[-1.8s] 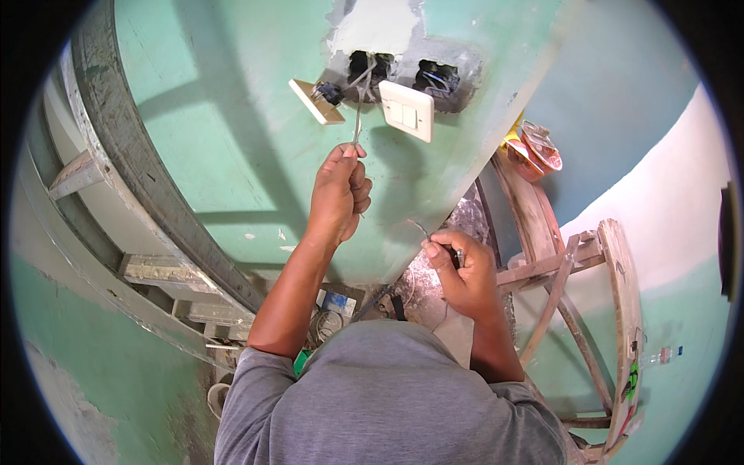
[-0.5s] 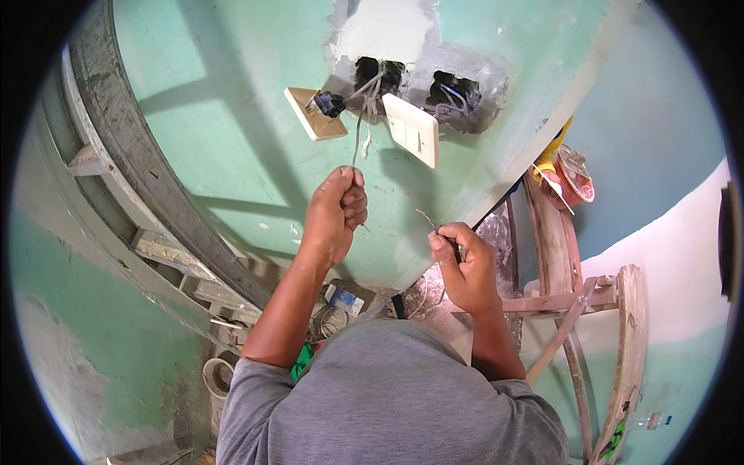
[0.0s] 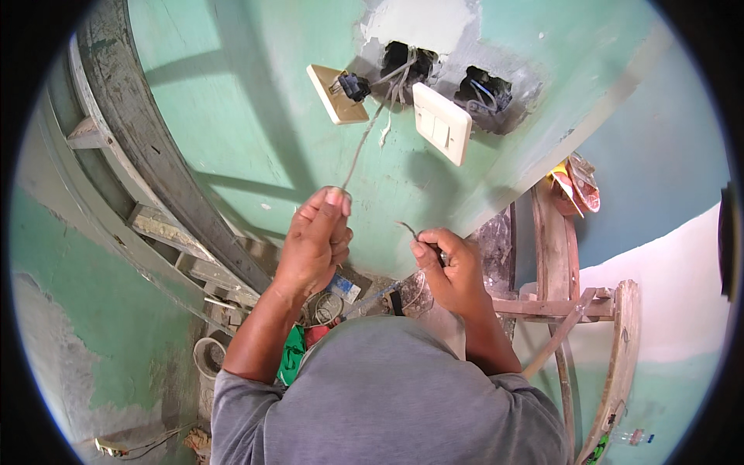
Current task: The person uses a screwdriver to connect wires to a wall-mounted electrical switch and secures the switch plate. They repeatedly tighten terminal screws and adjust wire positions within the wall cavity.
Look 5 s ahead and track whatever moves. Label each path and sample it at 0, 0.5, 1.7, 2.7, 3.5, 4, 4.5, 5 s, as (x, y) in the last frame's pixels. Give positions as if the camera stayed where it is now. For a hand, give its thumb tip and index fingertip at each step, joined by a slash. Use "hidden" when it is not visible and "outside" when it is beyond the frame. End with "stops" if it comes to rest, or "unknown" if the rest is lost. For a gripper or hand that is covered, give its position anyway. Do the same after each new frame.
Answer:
long grey wire: (355, 163) (346, 184) (350, 201) (261, 299) (351, 310) (374, 300) (370, 290) (383, 249)
short bent wire piece: (421, 241) (397, 256) (389, 181) (307, 318) (378, 292) (421, 274) (408, 268) (411, 266)
left hand: (339, 191)/(348, 213) (325, 222)/(336, 246) (328, 260)/(338, 282) (199, 282)/(229, 259) (335, 313)/(302, 292) (354, 315)/(348, 313) (362, 305)/(360, 297) (366, 253)/(370, 254)
right hand: (415, 248)/(421, 247) (392, 260)/(395, 249) (356, 167)/(359, 197) (302, 332)/(297, 326) (371, 318)/(380, 321) (399, 287)/(384, 293) (378, 284)/(370, 287) (397, 262)/(393, 246)

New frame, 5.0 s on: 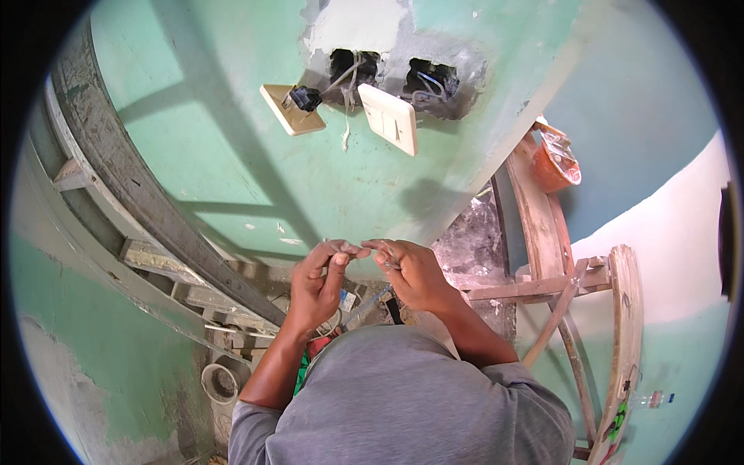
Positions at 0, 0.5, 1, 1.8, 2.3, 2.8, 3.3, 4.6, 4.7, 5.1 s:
long grey wire: (362, 248) (402, 235) (422, 230) (494, 170) (495, 164) (473, 208) (495, 219) (489, 216) (491, 194) (507, 164)
short bent wire piece: (391, 260) (443, 282) (465, 288) (546, 228) (536, 224) (556, 270) (574, 282) (541, 261) (549, 260) (557, 240)
white double switch plate: (388, 119) (388, 119) (388, 119) (375, 125) (363, 127) (388, 115) stops
left hand: (345, 253)/(350, 254) (396, 225)/(408, 236) (417, 214)/(429, 226) (357, 131)/(346, 113) (350, 118)/(340, 94) (382, 182)/(369, 149) (442, 189)/(491, 180) (460, 198)/(487, 181) (446, 207)/(469, 194) (358, 140)/(350, 124)
right hand: (377, 259)/(372, 244) (423, 279)/(422, 274) (451, 279)/(446, 256) (543, 232)/(541, 216) (536, 229)/(527, 183) (541, 257)/(525, 226) (547, 271)/(536, 234) (516, 251)/(509, 228) (521, 246)/(516, 222) (530, 226)/(526, 203)

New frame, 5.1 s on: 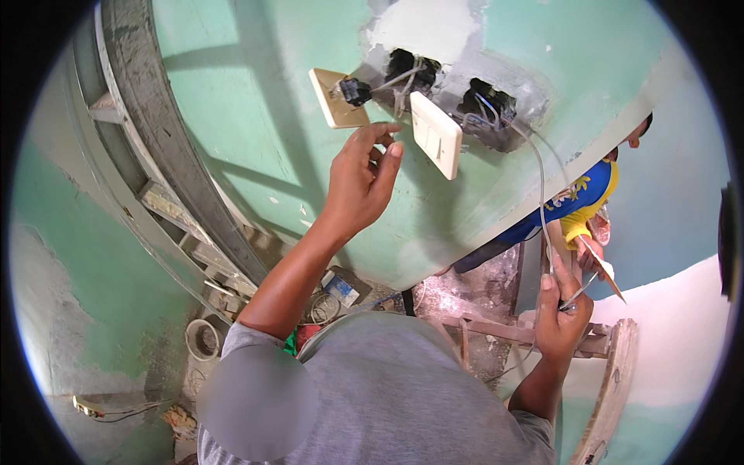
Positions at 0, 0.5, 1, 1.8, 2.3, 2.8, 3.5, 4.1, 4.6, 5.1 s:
long grey wire: (543, 212) (543, 205) (502, 196) (484, 180) (500, 164) (499, 164) (423, 263) (294, 222) (367, 219) (404, 246)
short bent wire piece: (570, 302) (566, 297) (526, 271) (502, 251) (539, 229) (541, 229) (478, 309) (489, 315) (623, 376) (616, 370)
left hand: (400, 147)/(396, 128) (411, 114)/(427, 97) (394, 93)/(413, 85) (379, 94)/(401, 80) (395, 99)/(413, 81) (412, 109)/(426, 86) (422, 273)/(445, 253) (312, 233)/(326, 224) (354, 235)/(358, 231) (389, 252)/(387, 248)
right hand: (547, 280)/(551, 256) (547, 273)/(551, 250) (505, 252)/(512, 225) (487, 232)/(494, 202) (520, 216)/(519, 186) (518, 214)/(514, 194) (459, 303)/(452, 287) (486, 311)/(494, 306) (623, 382)/(622, 394) (622, 374)/(623, 384)

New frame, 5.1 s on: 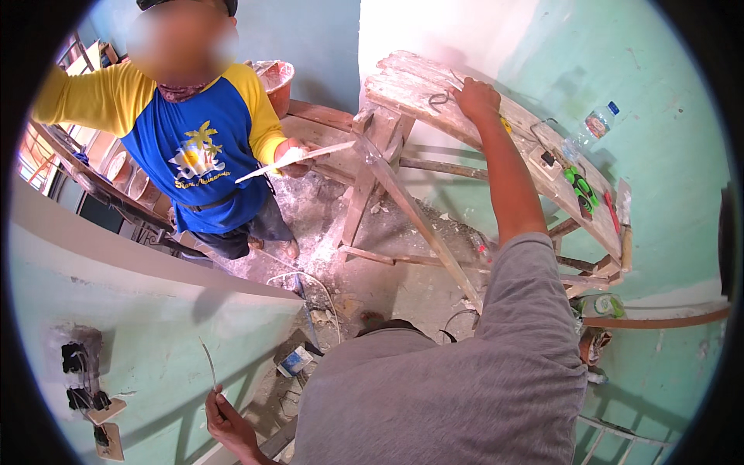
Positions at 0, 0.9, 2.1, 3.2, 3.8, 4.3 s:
long grey wire: (214, 378) (191, 401) (166, 425) (154, 425) (150, 429) (141, 433)
left hand: (215, 398)/(216, 391) (199, 418)/(196, 415) (194, 440)/(187, 429) (175, 442)/(170, 426) (165, 442)/(160, 427) (152, 448)/(147, 434)
right hand: (452, 89)/(468, 89) (475, 84)/(482, 79) (116, 397)/(115, 393) (118, 404)/(108, 394) (113, 402)/(104, 394) (108, 398)/(103, 390)

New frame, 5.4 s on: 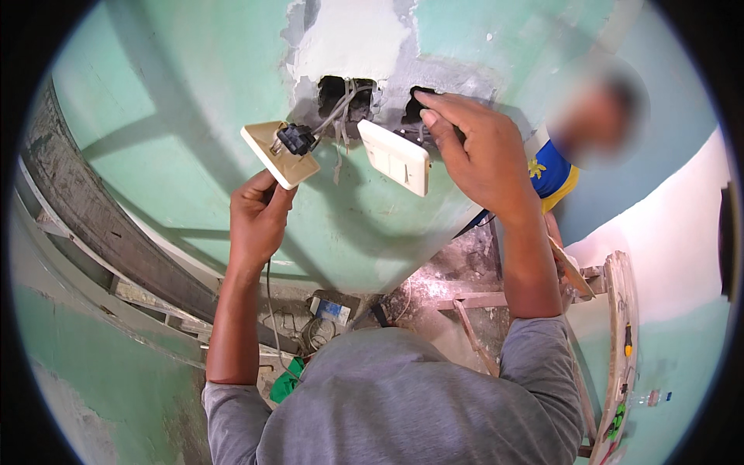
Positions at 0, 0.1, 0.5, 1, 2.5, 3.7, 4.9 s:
long grey wire: (269, 270) (274, 268) (283, 270) (285, 268) (273, 259) (299, 270) (278, 260)
cream socket plate with black back: (280, 152) (276, 154) (273, 151) (274, 150) (268, 153) (268, 151) (257, 148)
left hand: (290, 179)/(296, 175) (294, 178)/(301, 174) (296, 174)/(301, 173) (294, 172)/(297, 176) (283, 171)/(279, 175) (315, 168)/(316, 155) (300, 152)/(302, 131)
right hand: (434, 116)/(424, 101) (432, 119)/(422, 104) (439, 129)/(430, 114) (433, 147)/(428, 127) (444, 148)/(423, 107) (444, 151)/(427, 116) (434, 152)/(425, 106)

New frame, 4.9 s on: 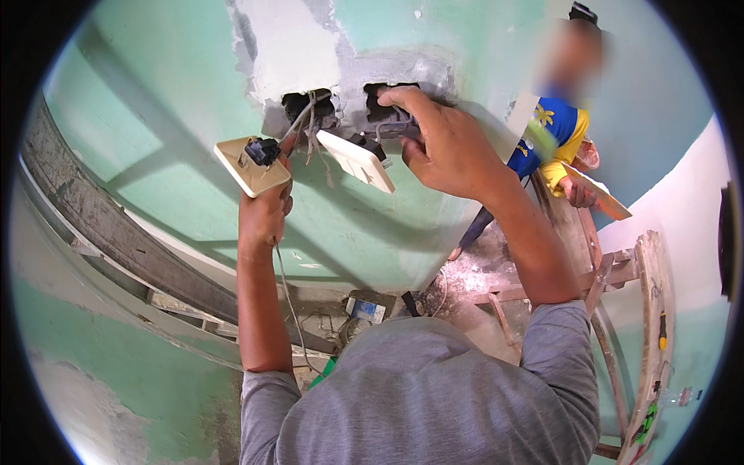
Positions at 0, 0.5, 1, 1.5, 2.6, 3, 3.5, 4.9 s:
long grey wire: (280, 262) (274, 260) (269, 259) (260, 256) (246, 240) (256, 242) (252, 242) (249, 244)
cream socket plate with black back: (252, 164) (261, 163) (270, 164) (276, 161) (258, 165) (258, 170) (243, 172) (242, 169)
white double switch plate: (356, 160) (356, 160) (356, 160) (356, 160) (365, 142) (360, 141) (337, 169) (337, 169)
left hand: (287, 163)/(291, 142) (290, 172)/(295, 150) (291, 168)/(296, 154) (287, 163)/(288, 157) (279, 164)/(282, 137) (285, 167)/(285, 142) (279, 163)/(274, 143) (261, 171)/(257, 152)
right hand: (413, 143)/(389, 99) (425, 138)/(407, 107) (322, 177)/(310, 152) (316, 164)/(314, 132) (312, 165)/(331, 115) (317, 161)/(330, 110) (403, 216)/(394, 197) (380, 133)/(381, 115)

